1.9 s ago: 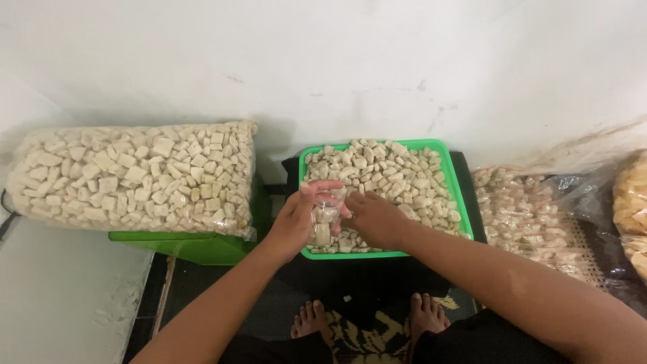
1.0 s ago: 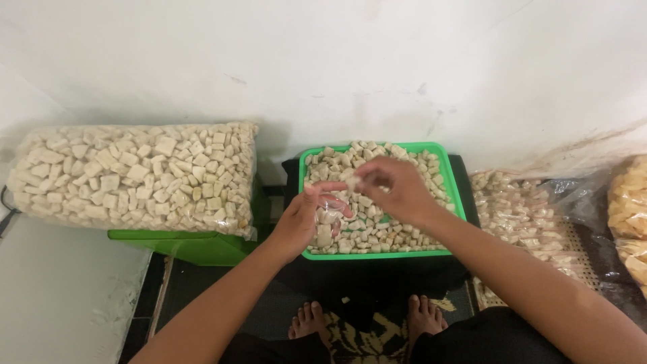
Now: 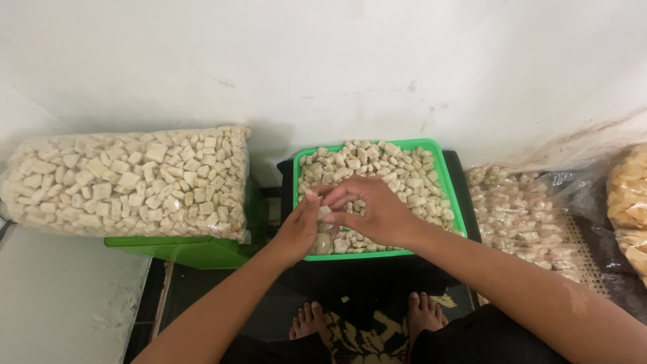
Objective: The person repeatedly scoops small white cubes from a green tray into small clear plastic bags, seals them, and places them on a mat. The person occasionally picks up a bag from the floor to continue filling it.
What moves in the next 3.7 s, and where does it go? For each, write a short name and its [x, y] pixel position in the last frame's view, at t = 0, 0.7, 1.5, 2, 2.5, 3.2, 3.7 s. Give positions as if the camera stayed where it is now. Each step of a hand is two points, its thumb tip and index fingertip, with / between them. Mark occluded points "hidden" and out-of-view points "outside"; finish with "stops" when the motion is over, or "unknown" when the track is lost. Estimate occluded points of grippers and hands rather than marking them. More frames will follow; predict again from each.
small clear zip bag: [325, 231] [332, 217] [331, 222] [337, 226] [342, 221] [357, 211] [403, 195]
left hand: [308, 184]/[334, 186] [352, 218]/[357, 216] [352, 233]/[352, 208] [324, 202]/[336, 215] [335, 200]/[335, 201] [350, 196]/[346, 197] [393, 189]/[390, 182]
right hand: [325, 220]/[324, 207] [336, 209]/[335, 201] [334, 219]/[334, 209] [341, 206]/[334, 208] [346, 203]/[349, 207] [361, 191]/[361, 192] [408, 207]/[404, 189]

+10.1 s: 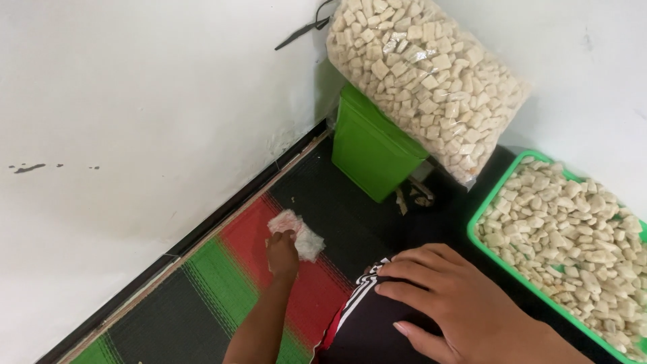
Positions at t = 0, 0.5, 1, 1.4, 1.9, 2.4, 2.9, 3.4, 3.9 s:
small clear zip bag: hidden hidden [302, 214] [294, 215] [301, 223] [302, 223] [304, 197] [515, 258] outside
left hand: [287, 242]/[292, 232] [284, 241]/[286, 240] [284, 224]/[284, 220] [281, 214]/[283, 211] [296, 207]/[291, 198] [298, 208]/[291, 210] [281, 202]/[284, 198] [300, 211]/[287, 201] outside
right hand: [392, 322]/[374, 292] [390, 320]/[373, 286] [304, 203]/[301, 193] [285, 198]/[285, 197] [296, 195]/[295, 214] [298, 196]/[296, 203] [314, 181]/[318, 193] [532, 243]/[515, 244] outside/[645, 270]

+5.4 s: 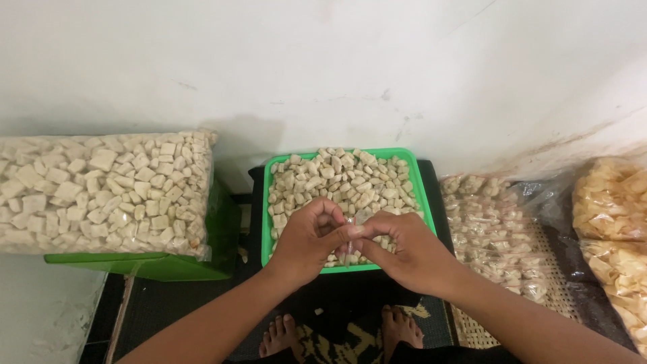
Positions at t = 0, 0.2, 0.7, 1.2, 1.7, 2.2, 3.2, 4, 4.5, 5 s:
small clear zip bag: [351, 238] [350, 237] [355, 231] [355, 223] [357, 258] [353, 286] hidden [304, 219] [295, 241] [312, 265]
small white cube: hidden hidden hidden hidden hidden hidden hidden hidden [325, 192] [316, 217]
left hand: [359, 229]/[344, 228] [358, 231]/[343, 230] [358, 231]/[356, 233] [352, 226]/[351, 241] [349, 251]/[340, 256] [350, 271]/[348, 280] [365, 301]/[354, 289] [320, 221]/[319, 208] [291, 226]/[324, 218] [322, 245]/[333, 250]
right hand: [352, 241]/[340, 245] [352, 242]/[342, 247] [359, 236]/[355, 244] [361, 235]/[358, 245] [365, 254]/[351, 248] [350, 283]/[354, 277] [352, 311]/[334, 308] [348, 212]/[337, 200] [324, 197]/[326, 187] [315, 267]/[323, 275]

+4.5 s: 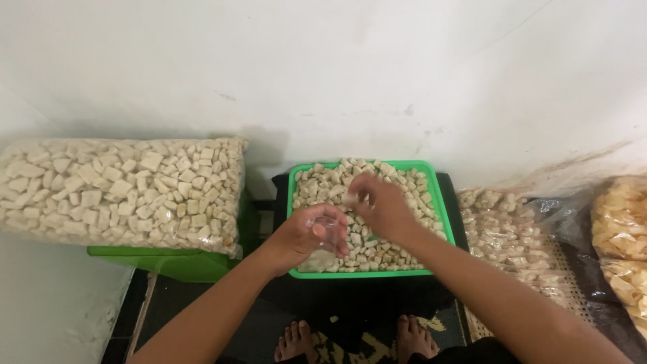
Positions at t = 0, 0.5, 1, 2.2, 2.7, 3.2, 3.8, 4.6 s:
small clear zip bag: [323, 243] [341, 265] [335, 245] [334, 233] [340, 251] [349, 239] [334, 237] [325, 233]
small white cube: [350, 199] [342, 222] [332, 250] [327, 245] hidden hidden hidden hidden
left hand: [323, 227]/[350, 222] [352, 246]/[359, 253] [347, 221]/[359, 241] [316, 201]/[355, 229] [349, 218]/[361, 250] [358, 235]/[365, 242] [317, 198]/[355, 237] [298, 193]/[349, 227]
right hand: [348, 204]/[350, 195] [346, 266]/[353, 274] [345, 236]/[340, 242] [368, 212]/[358, 198] [348, 238]/[341, 249] [352, 235]/[361, 239] [362, 211]/[359, 212] [364, 235]/[359, 229]

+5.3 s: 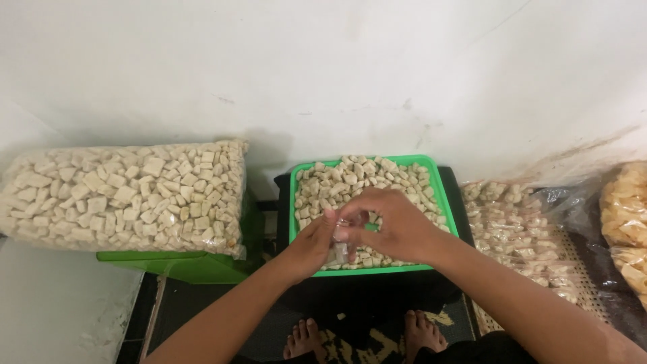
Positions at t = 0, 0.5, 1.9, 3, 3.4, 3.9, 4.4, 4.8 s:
small clear zip bag: [340, 245] [346, 249] [325, 227] [343, 233] [343, 245] [326, 226] [323, 228] [333, 235]
left hand: [341, 200]/[358, 217] [346, 210]/[366, 237] [302, 195]/[350, 223] [369, 254]/[365, 244] [357, 213]/[368, 234] [307, 193]/[351, 227] [297, 195]/[348, 231] [320, 203]/[356, 231]
right hand: [339, 237]/[341, 229] [347, 236]/[347, 230] [356, 202]/[350, 191] [346, 235]/[350, 240] [341, 240]/[348, 242] [367, 228]/[362, 224] [364, 221]/[357, 216] [352, 221]/[343, 217]

